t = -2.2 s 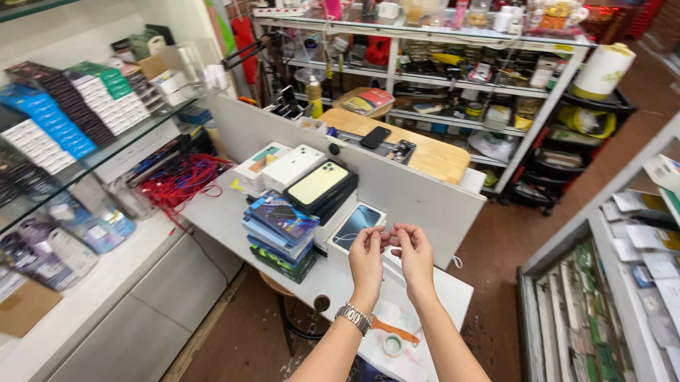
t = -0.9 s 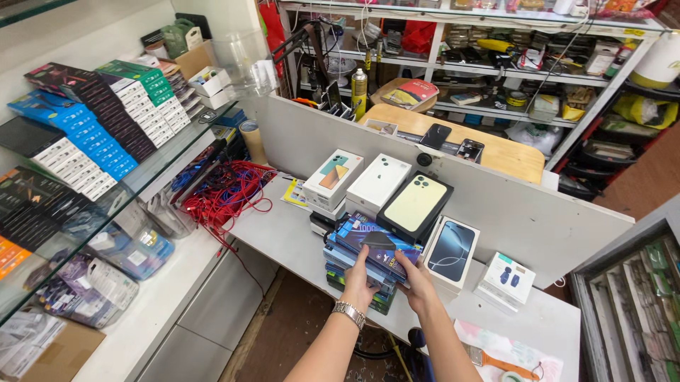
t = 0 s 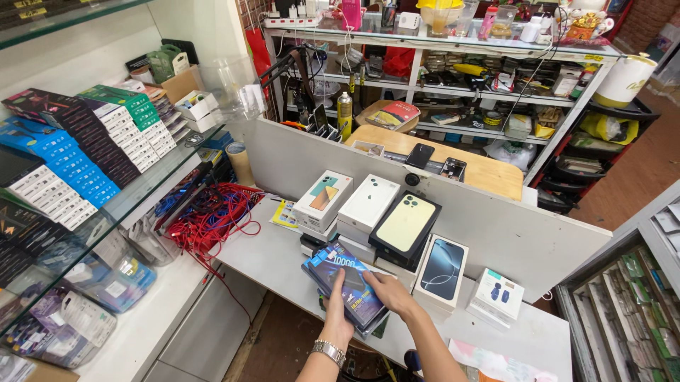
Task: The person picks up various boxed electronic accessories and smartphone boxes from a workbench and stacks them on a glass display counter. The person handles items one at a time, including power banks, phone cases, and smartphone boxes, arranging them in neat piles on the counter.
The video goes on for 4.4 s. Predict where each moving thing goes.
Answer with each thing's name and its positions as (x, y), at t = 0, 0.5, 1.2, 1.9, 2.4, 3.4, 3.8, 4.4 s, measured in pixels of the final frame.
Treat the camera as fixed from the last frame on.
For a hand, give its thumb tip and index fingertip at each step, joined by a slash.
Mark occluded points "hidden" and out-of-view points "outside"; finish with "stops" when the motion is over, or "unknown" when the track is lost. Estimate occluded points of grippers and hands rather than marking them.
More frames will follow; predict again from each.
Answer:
stack of blue power bank boxes: (346, 284) (390, 304) outside outside outside outside stops
left hand: (341, 272)/(339, 279) (382, 285)/(372, 276) outside outside outside outside outside (549, 328)/(549, 321)
right hand: (364, 274)/(370, 274) (402, 291)/(410, 273) outside outside outside outside outside (574, 329)/(556, 319)

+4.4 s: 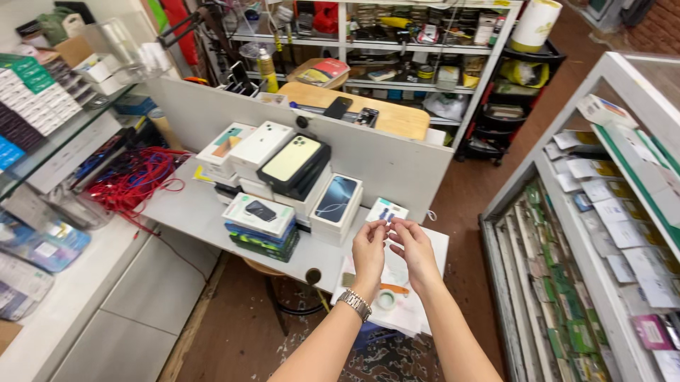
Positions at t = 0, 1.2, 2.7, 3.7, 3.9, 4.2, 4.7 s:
white-topped stack of power bank boxes: (259, 218) (261, 223) (351, 242) outside outside outside outside
left hand: (381, 226)/(385, 223) (254, 222)/(248, 236) (340, 225)/(335, 220) outside outside outside outside
right hand: (399, 225)/(393, 221) (280, 222)/(293, 233) (358, 244)/(367, 239) outside outside outside outside

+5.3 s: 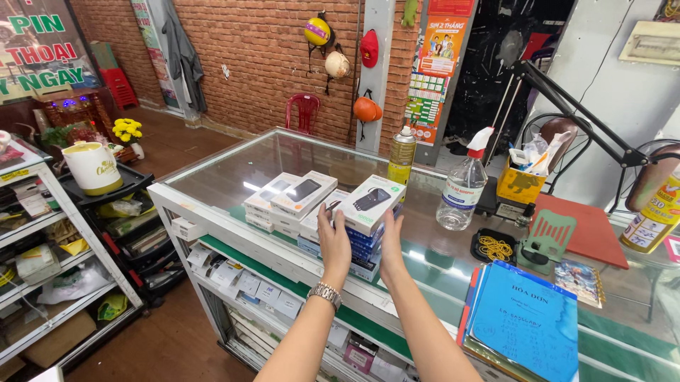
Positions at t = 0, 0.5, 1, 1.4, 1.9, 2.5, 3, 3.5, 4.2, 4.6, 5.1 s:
green and black power bank boxes: outside outside outside outside outside outside outside hidden outside outside (291, 313)
left hand: (338, 213)/(325, 205) (339, 317)/(342, 310) outside outside unknown
right hand: (387, 212)/(398, 214) (371, 302)/(369, 287) outside outside outside outside outside unknown

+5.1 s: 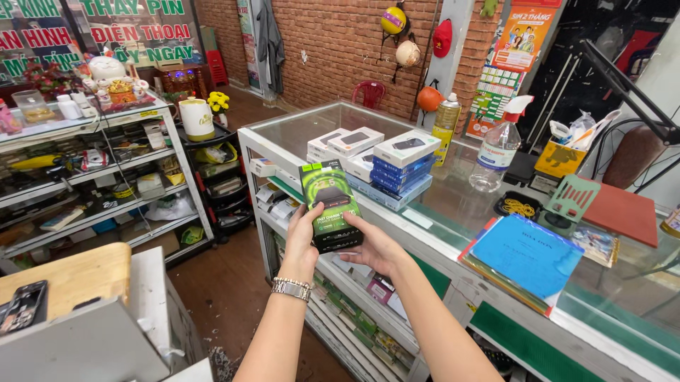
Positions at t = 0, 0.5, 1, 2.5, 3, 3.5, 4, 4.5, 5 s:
green and black power bank boxes: (330, 204) (351, 145) (364, 152) (375, 151) stops
stack of blue notebooks: (523, 259) (523, 259) (523, 259) (665, 329) outside stops
left hand: (321, 203)/(312, 198) (334, 152)/(331, 154) (343, 153)/(330, 161) (616, 322)/(579, 286) (522, 293)/(517, 291) (381, 322)/(381, 320) outside outside outside
right hand: (348, 214)/(337, 221) (348, 155)/(343, 160) (358, 165)/(351, 177) outside (536, 295)/(543, 282) (390, 319)/(393, 307) outside outside outside

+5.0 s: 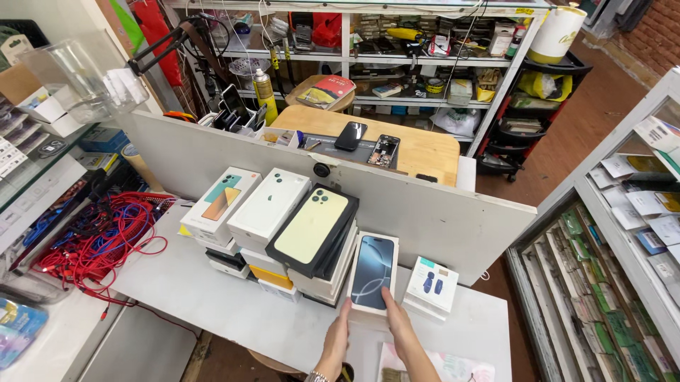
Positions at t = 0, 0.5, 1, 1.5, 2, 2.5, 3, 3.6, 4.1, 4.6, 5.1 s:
stack of white iPhone boxes with blue phone picture: (373, 275) (374, 285) (455, 332) outside hidden outside outside outside outside stops
left hand: (346, 301)/(347, 321) (357, 296)/(362, 303) (402, 338)/(440, 344) outside outside outside outside outside outside outside (421, 323)/(431, 314)
right hand: (385, 290)/(383, 298) (390, 297)/(388, 298) (433, 378)/(518, 369) outside unknown

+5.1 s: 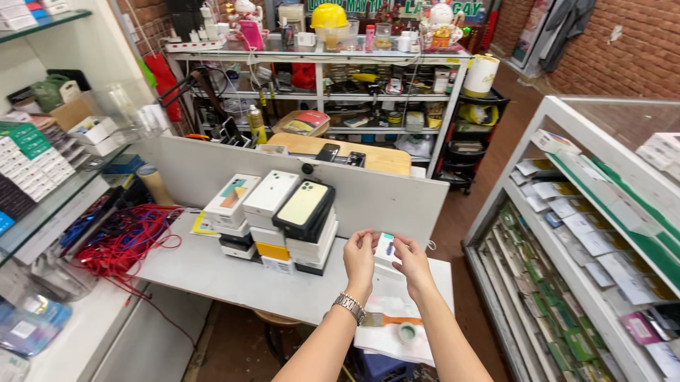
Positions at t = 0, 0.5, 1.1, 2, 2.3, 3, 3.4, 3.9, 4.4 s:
stack of black iPhone boxes with gold phone picture: (305, 207) (305, 200) (311, 198) (318, 199) (333, 203) (471, 262) outside outside outside
left hand: (367, 234)/(374, 231) (285, 222)/(289, 228) (278, 217)/(294, 215) (305, 212)/(303, 233) (319, 207)/(328, 218) (456, 242)/(469, 256) (627, 294)/(639, 312) outside outside
right hand: (397, 240)/(395, 236) (345, 228)/(347, 233) (326, 208)/(331, 223) (328, 208)/(326, 222) (346, 211)/(342, 224) (490, 267)/(467, 267) outside/(652, 330) outside outside

